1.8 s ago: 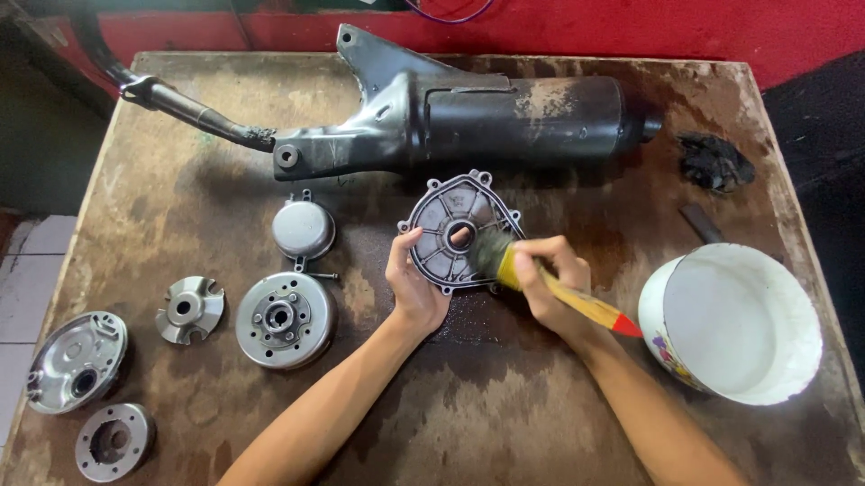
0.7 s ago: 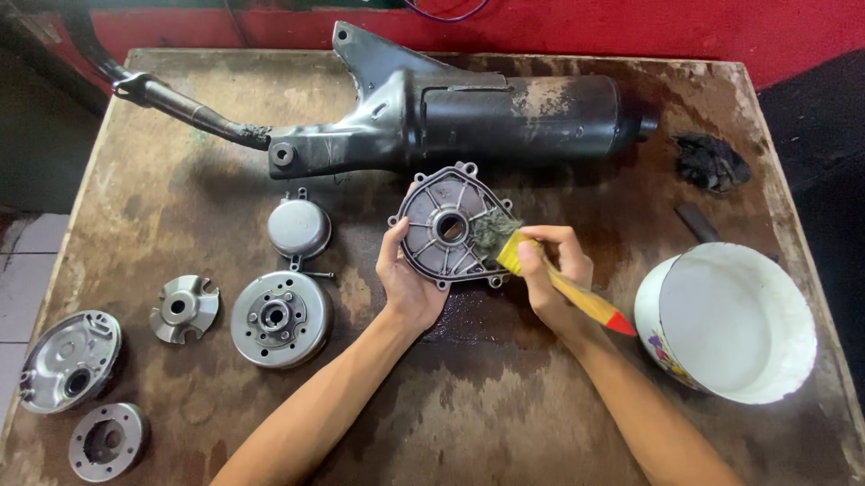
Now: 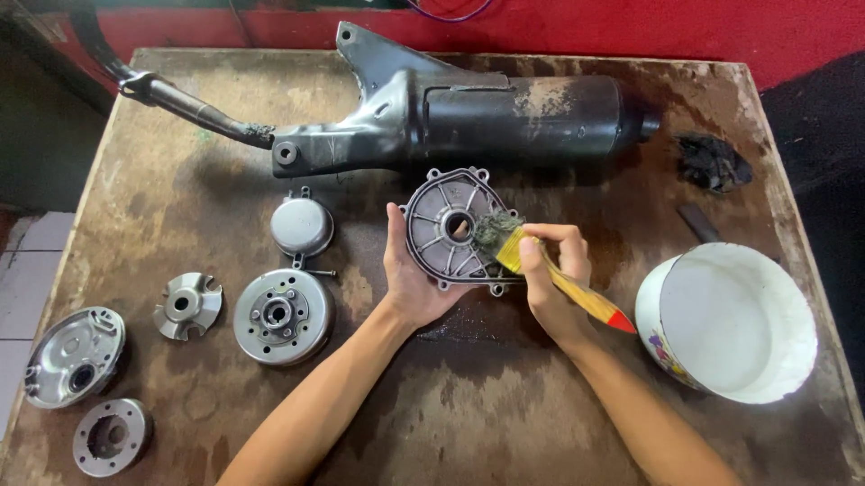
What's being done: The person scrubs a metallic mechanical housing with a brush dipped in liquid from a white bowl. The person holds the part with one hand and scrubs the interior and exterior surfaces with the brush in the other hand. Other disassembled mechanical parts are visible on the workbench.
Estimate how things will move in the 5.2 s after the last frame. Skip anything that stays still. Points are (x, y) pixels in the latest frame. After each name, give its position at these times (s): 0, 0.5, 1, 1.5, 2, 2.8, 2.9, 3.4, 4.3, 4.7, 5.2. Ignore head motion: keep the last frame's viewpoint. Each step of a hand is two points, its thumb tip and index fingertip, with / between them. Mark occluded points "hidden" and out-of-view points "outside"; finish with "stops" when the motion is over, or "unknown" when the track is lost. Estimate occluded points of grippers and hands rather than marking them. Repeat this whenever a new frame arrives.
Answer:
yellow paintbrush with red tip: (554, 275) (569, 257) (574, 273) (541, 304) (551, 292) (553, 279) (543, 292) (550, 284) (558, 273) (550, 300) (556, 283)
left hand: (385, 203)/(475, 200) (389, 226)/(484, 218) (395, 217)/(486, 215) (413, 221)/(468, 212) (408, 218)/(464, 228) (408, 215)/(459, 206) (404, 211)/(460, 206) (422, 220)/(470, 214) (418, 220)/(472, 213) (408, 215)/(455, 205) (410, 214)/(456, 204)
right hand: (529, 242)/(534, 231) (543, 230)/(534, 228) (530, 248)/(524, 247) (516, 270)/(517, 264) (536, 251)/(538, 241) (514, 262)/(512, 256) (524, 253)/(532, 242) (510, 260)/(516, 253) (541, 241)/(549, 223) (518, 267)/(520, 256) (537, 246)/(538, 236)

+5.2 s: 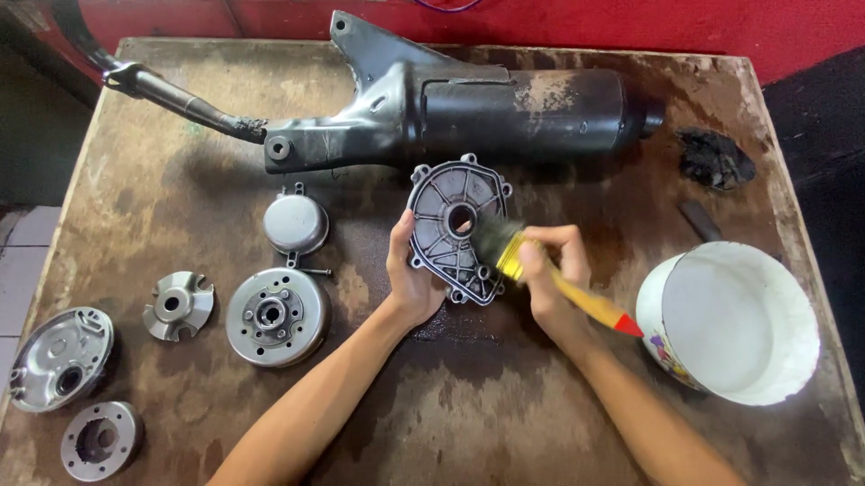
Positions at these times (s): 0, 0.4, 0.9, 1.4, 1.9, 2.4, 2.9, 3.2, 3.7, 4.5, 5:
yellow paintbrush with red tip: (556, 282) (545, 288) (542, 297) (558, 280) (548, 291) (547, 291) (553, 275) (556, 273) (554, 285) (549, 291) (557, 274)
right hand: (537, 244)/(537, 234) (507, 266)/(510, 256) (527, 254)/(534, 238) (529, 251)/(528, 240) (506, 270)/(508, 264) (522, 255)/(526, 244) (528, 247)/(531, 235) (529, 246)/(532, 234) (510, 265)/(508, 258) (521, 256)/(525, 247) (532, 242)/(533, 234)

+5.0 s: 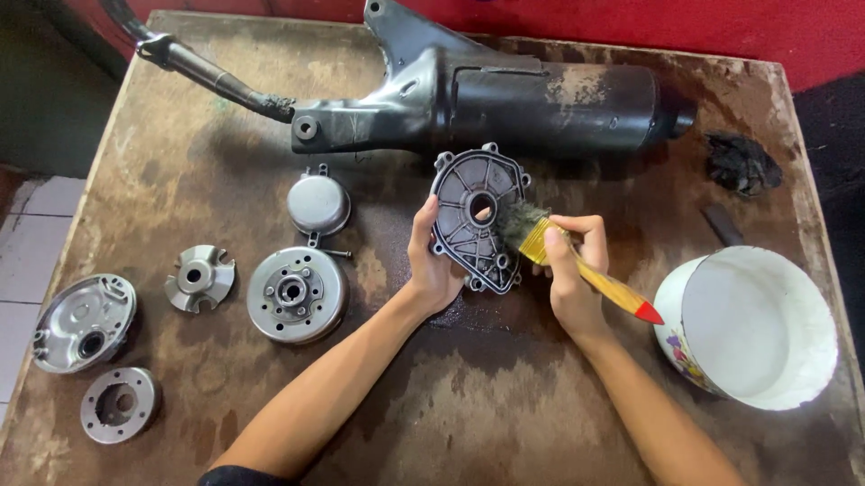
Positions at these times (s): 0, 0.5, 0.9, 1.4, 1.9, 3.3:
ribbed metal gear housing cover: (480, 217) (382, 186) (183, 184) (185, 200) (190, 205) (190, 205)
yellow paintbrush with red tip: (578, 267) (514, 212) (270, 153) (232, 167) (223, 191) (534, 394)
small round metal clutch ring with bolt holes: (119, 405) (119, 405) (119, 405) (119, 405) (119, 405) (297, 382)
left hand: (431, 200)/(487, 199) (306, 181)/(361, 164) (106, 189)/(137, 169) (143, 221)/(145, 240) (153, 245)/(139, 243) (264, 350)/(332, 332)
right hand: (555, 234)/(556, 226) (473, 180)/(469, 172) (215, 148)/(223, 145) (185, 166)/(206, 166) (181, 183)/(202, 181) (431, 357)/(422, 344)

